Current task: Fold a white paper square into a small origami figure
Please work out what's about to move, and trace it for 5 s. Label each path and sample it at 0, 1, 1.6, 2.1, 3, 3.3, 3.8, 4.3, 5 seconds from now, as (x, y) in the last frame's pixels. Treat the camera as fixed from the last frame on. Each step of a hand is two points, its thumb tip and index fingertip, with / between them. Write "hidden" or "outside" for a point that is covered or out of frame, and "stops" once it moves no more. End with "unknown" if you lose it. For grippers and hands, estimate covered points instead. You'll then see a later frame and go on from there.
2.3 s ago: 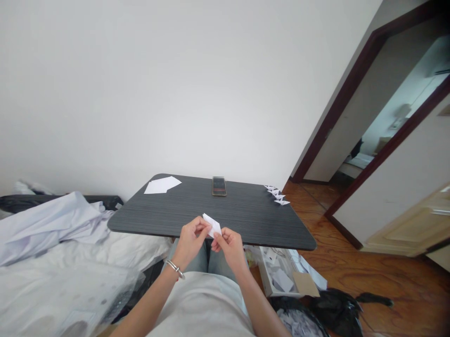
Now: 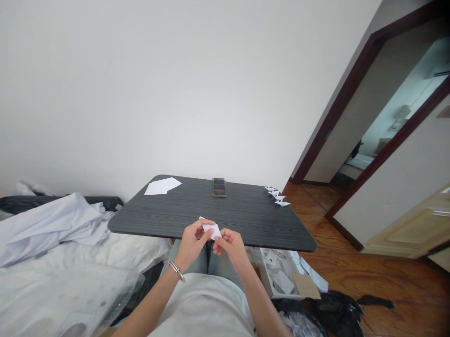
left hand: (214, 230)/(215, 226) (208, 227)/(210, 222) (216, 235)/(218, 226) (210, 231)/(219, 224) (210, 229)/(207, 229) (212, 230)/(208, 227) (214, 234)/(208, 233) (212, 234)/(210, 234) (214, 238)/(215, 220)
right hand: (214, 236)/(216, 242) (219, 235)/(216, 236) (218, 233)/(221, 241) (220, 234)/(221, 241) (221, 233)/(221, 236) (223, 231)/(224, 237) (222, 231)/(225, 234) (221, 235)/(222, 235) (224, 234)/(224, 234)

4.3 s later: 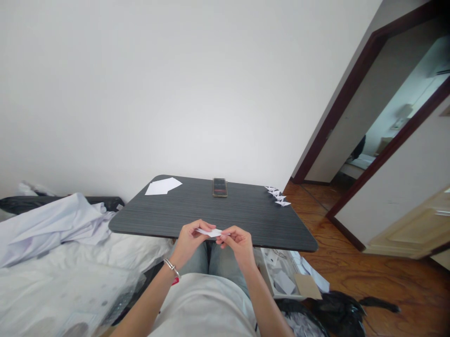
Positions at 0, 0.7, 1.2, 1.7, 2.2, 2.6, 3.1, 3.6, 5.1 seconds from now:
partly folded white origami paper: (212, 232) (216, 226) (211, 226) stops
left hand: (212, 234)/(210, 234) (214, 238)/(215, 220) (214, 234)/(214, 233) (213, 233)/(214, 235) (212, 232)/(213, 236) (213, 231)/(215, 234) (212, 229)/(212, 232) (213, 231)/(214, 233) (214, 233)/(215, 235)
right hand: (221, 235)/(222, 235) (224, 234)/(224, 234) (220, 237)/(221, 236) (218, 237)/(220, 237) (218, 236)/(219, 238) (219, 235)/(219, 237) (228, 228)/(222, 233) (218, 233)/(219, 234) (218, 233)/(218, 235)

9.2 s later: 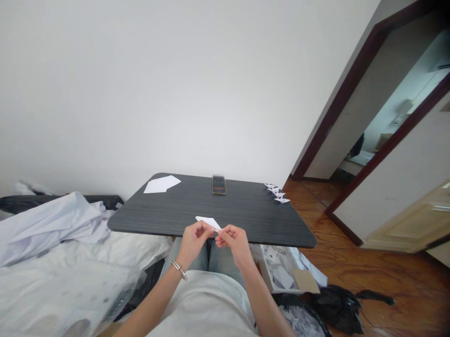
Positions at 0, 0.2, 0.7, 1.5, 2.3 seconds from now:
left hand: (214, 230)/(214, 233) (215, 231)/(214, 232) (213, 230)/(213, 232) (214, 231)/(213, 234) (212, 235)/(210, 221)

